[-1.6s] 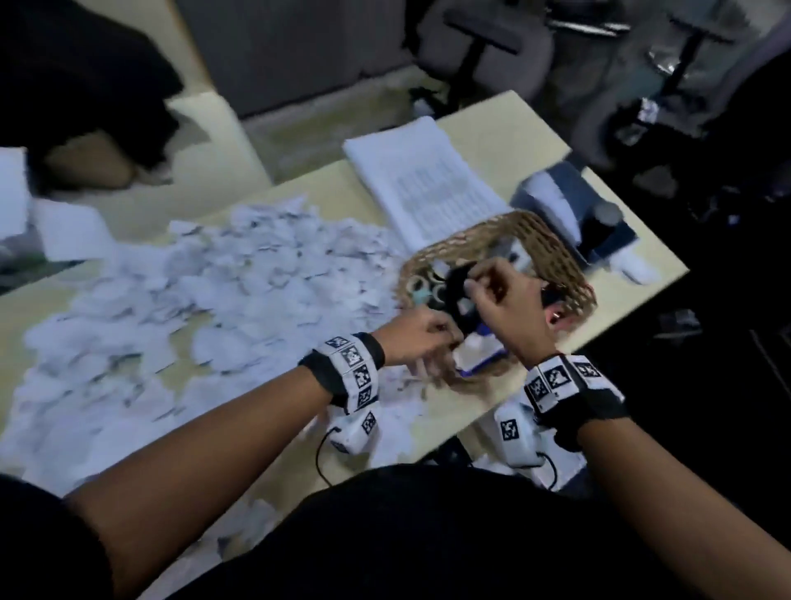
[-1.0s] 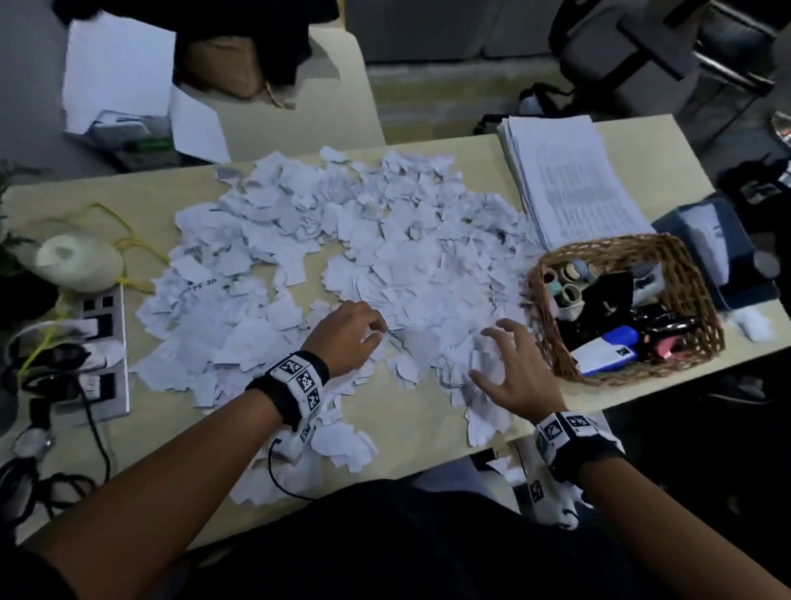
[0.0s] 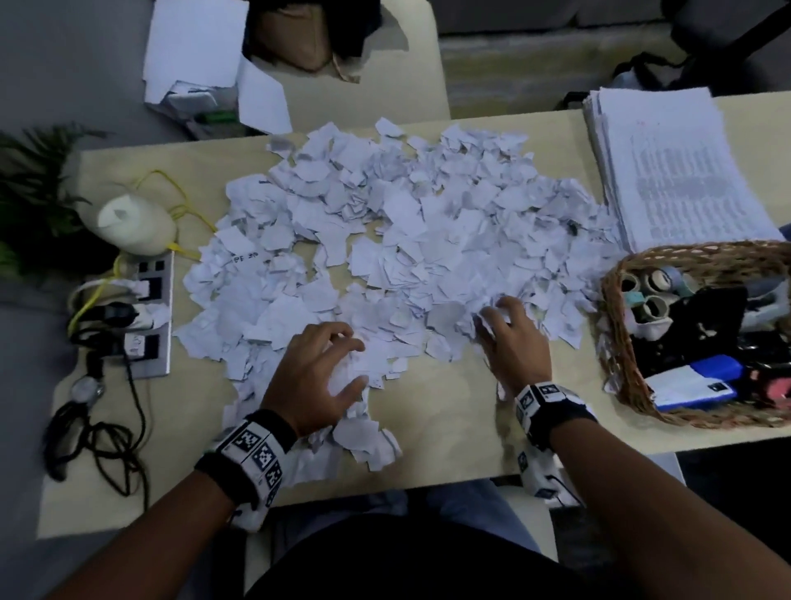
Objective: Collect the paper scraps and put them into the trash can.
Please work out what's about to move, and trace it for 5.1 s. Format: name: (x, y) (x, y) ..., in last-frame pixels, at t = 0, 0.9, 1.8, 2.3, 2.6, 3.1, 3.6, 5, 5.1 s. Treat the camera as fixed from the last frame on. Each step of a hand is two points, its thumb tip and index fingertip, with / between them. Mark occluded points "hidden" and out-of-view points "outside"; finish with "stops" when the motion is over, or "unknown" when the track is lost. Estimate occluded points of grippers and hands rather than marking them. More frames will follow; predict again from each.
pile of white paper scraps: (389, 266) (389, 255) (365, 218) (365, 218) (365, 218) (365, 218) (365, 218) (349, 259) (355, 261)
handful of white paper scraps: (340, 408) (374, 399) outside outside (659, 476) (631, 470) hidden hidden hidden
handful of white paper scraps: (492, 324) (497, 310) outside outside (695, 517) (637, 497) hidden hidden hidden
left hand: (366, 380)/(362, 353) (404, 381)/(399, 382) outside outside (671, 474)/(651, 472) (653, 449)/(621, 446) outside/(772, 521) (519, 233)/(504, 204) (535, 201)/(525, 173)
right hand: (480, 334)/(487, 322) (491, 281)/(499, 306) outside outside (696, 502)/(684, 499) (658, 492)/(651, 494) outside (539, 240)/(596, 204) (543, 232)/(589, 207)

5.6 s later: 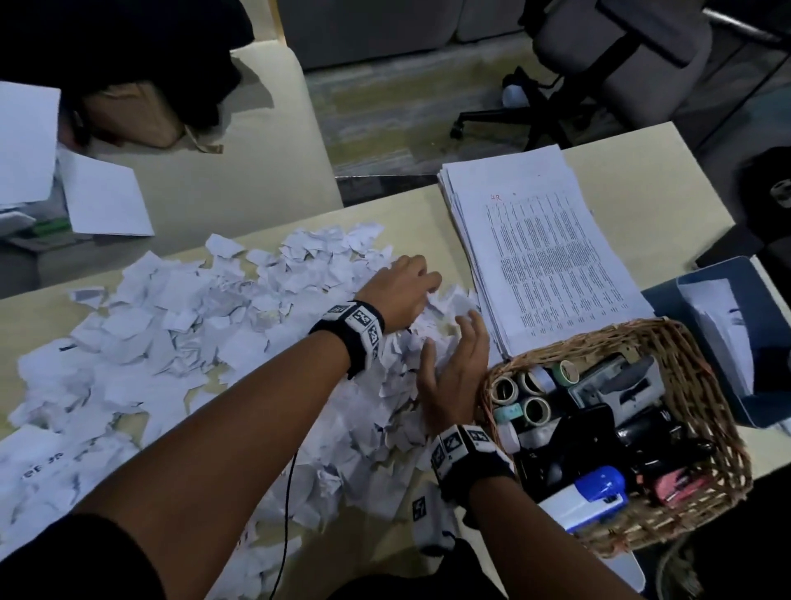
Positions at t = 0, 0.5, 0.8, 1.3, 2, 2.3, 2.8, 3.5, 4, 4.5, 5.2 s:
pile of white paper scraps: (229, 365) (222, 383) (217, 384) (177, 417) (177, 417) (177, 417) (177, 417) (177, 417) (177, 417) (177, 417) (209, 388)
handful of white paper scraps: hidden hidden (355, 325) (310, 316) (400, 402) outside (636, 570) (589, 535) hidden hidden hidden
handful of white paper scraps: hidden hidden (411, 350) (419, 357) (512, 507) outside outside (611, 572) hidden hidden hidden
left hand: (424, 295)/(427, 288) (366, 284)/(367, 273) (369, 338)/(373, 304) (318, 310)/(326, 306) (420, 403)/(409, 423) outside (646, 562)/(651, 570) (610, 507)/(582, 511) outside (376, 429)/(374, 436) (398, 338)/(399, 309)
right hand: (433, 336)/(457, 316) (385, 357)/(398, 332) (409, 342)/(416, 334) (441, 339)/(420, 332) (515, 449)/(539, 493) outside outside (644, 569)/(625, 560) (765, 586)/(751, 583) (418, 457)/(429, 421) (417, 378)/(447, 341)

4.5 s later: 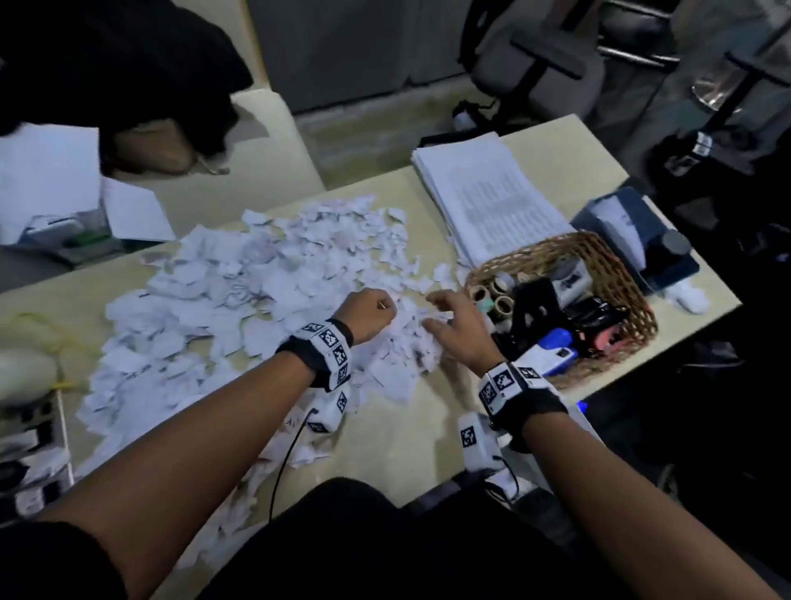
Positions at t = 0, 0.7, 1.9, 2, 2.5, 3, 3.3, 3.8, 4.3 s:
pile of white paper scraps: (253, 328) (268, 293) (269, 278) (270, 278) (268, 289) (274, 300) (275, 305) (269, 307) (277, 303)
left hand: (391, 309)/(390, 317) (397, 262)/(395, 246) (431, 259)/(425, 241) (424, 261)/(413, 251) (434, 324)/(452, 299) (447, 338)/(451, 324) (447, 354)/(464, 334) (433, 349)/(436, 339) (430, 325)/(436, 319)
right hand: (423, 324)/(427, 303) (415, 285)/(434, 260) (408, 287)/(426, 266) (411, 301)/(421, 275) (432, 352)/(446, 314) (450, 380)/(465, 353) (458, 385)/(468, 362) (460, 400)/(478, 372) (438, 384)/(452, 357)

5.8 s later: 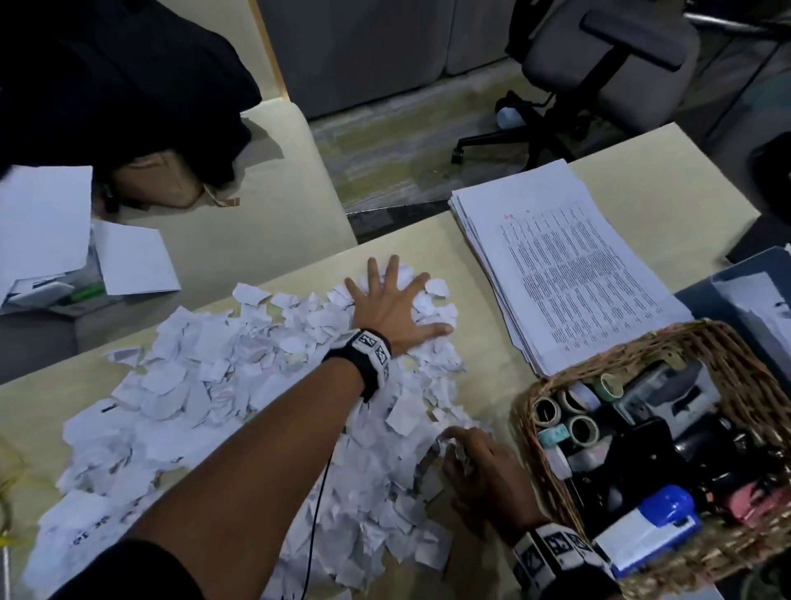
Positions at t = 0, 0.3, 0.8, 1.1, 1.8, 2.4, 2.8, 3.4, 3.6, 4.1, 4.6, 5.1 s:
pile of white paper scraps: (253, 408) (257, 411) (265, 365) (265, 365) (265, 365) (265, 365) (265, 365) (265, 365) (265, 365) (277, 434) (294, 452) (267, 450)
handful of white paper scraps: (395, 303) (414, 338) (484, 341) outside (736, 591) (650, 561) hidden hidden hidden hidden hidden hidden
handful of white paper scraps: (455, 448) (469, 450) (568, 506) outside outside (669, 591) hidden hidden hidden hidden hidden hidden
left hand: (452, 330)/(426, 278) (431, 374)/(422, 346) (497, 317)/(474, 337) outside (746, 575)/(750, 592) (653, 511)/(623, 521) outside (520, 505)/(517, 511) (350, 461)/(358, 465) (287, 348)/(278, 332) (320, 282)/(300, 267) (364, 379)/(357, 357)
right hand: (445, 456)/(440, 435) (454, 444)/(448, 425) (562, 459)/(554, 467) outside outside (705, 589)/(679, 588) outside (555, 538)/(554, 508) (442, 515)/(448, 459) (377, 437)/(424, 368) (389, 317)/(402, 279) (382, 439)/(387, 382)

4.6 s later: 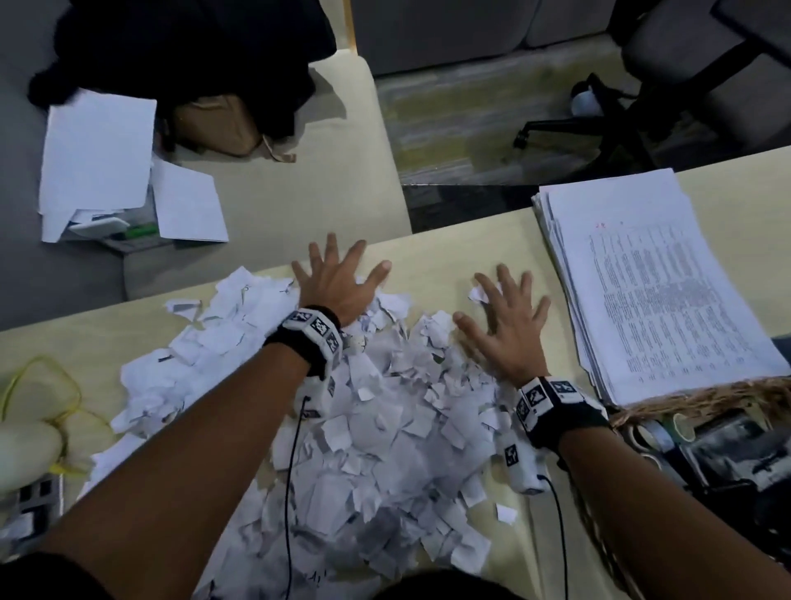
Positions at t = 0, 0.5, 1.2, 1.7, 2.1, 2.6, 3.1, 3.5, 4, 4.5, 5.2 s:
pile of white paper scraps: (321, 421) (296, 415) (309, 344) (309, 344) (309, 344) (309, 344) (309, 344) (309, 344) (309, 344) (309, 344) (304, 413)
handful of white paper scraps: hidden (400, 360) (424, 355) outside outside outside (657, 583) hidden hidden hidden hidden
handful of white paper scraps: hidden (468, 408) (514, 431) outside outside outside outside hidden hidden hidden hidden
left hand: (389, 266)/(365, 245) (420, 374)/(414, 350) (432, 342)/(429, 339) outside outside outside (686, 550)/(655, 555) outside (706, 564)/(703, 572) (257, 427)/(267, 428) (371, 442)/(364, 397)
right hand: (459, 316)/(474, 277) (433, 440)/(443, 381) (522, 410)/(522, 396) outside outside outside outside outside (774, 560)/(768, 540) (398, 492)/(413, 421) (432, 476)/(421, 455)

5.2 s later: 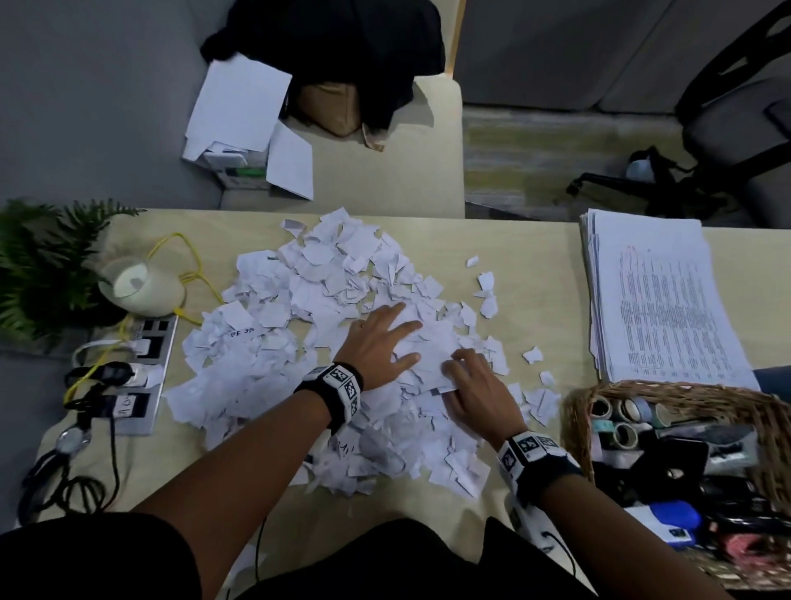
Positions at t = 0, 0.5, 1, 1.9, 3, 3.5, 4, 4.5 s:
pile of white paper scraps: (340, 353) (339, 352) (338, 347) (339, 343) (366, 332) stops
handful of white paper scraps: hidden (373, 387) (368, 376) (363, 398) outside outside (604, 578) hidden
handful of white paper scraps: hidden (455, 387) (465, 375) (476, 395) outside outside outside hidden
left hand: (416, 355)/(415, 324) (395, 422)/(402, 379) (380, 382)/(382, 360) (373, 392)/(374, 378) outside (651, 599)/(627, 585) (633, 558)/(602, 549) outside
right hand: (455, 393)/(451, 375) (429, 419)/(431, 376) (480, 395)/(459, 369) (456, 395)/(478, 391) outside outside outside outside

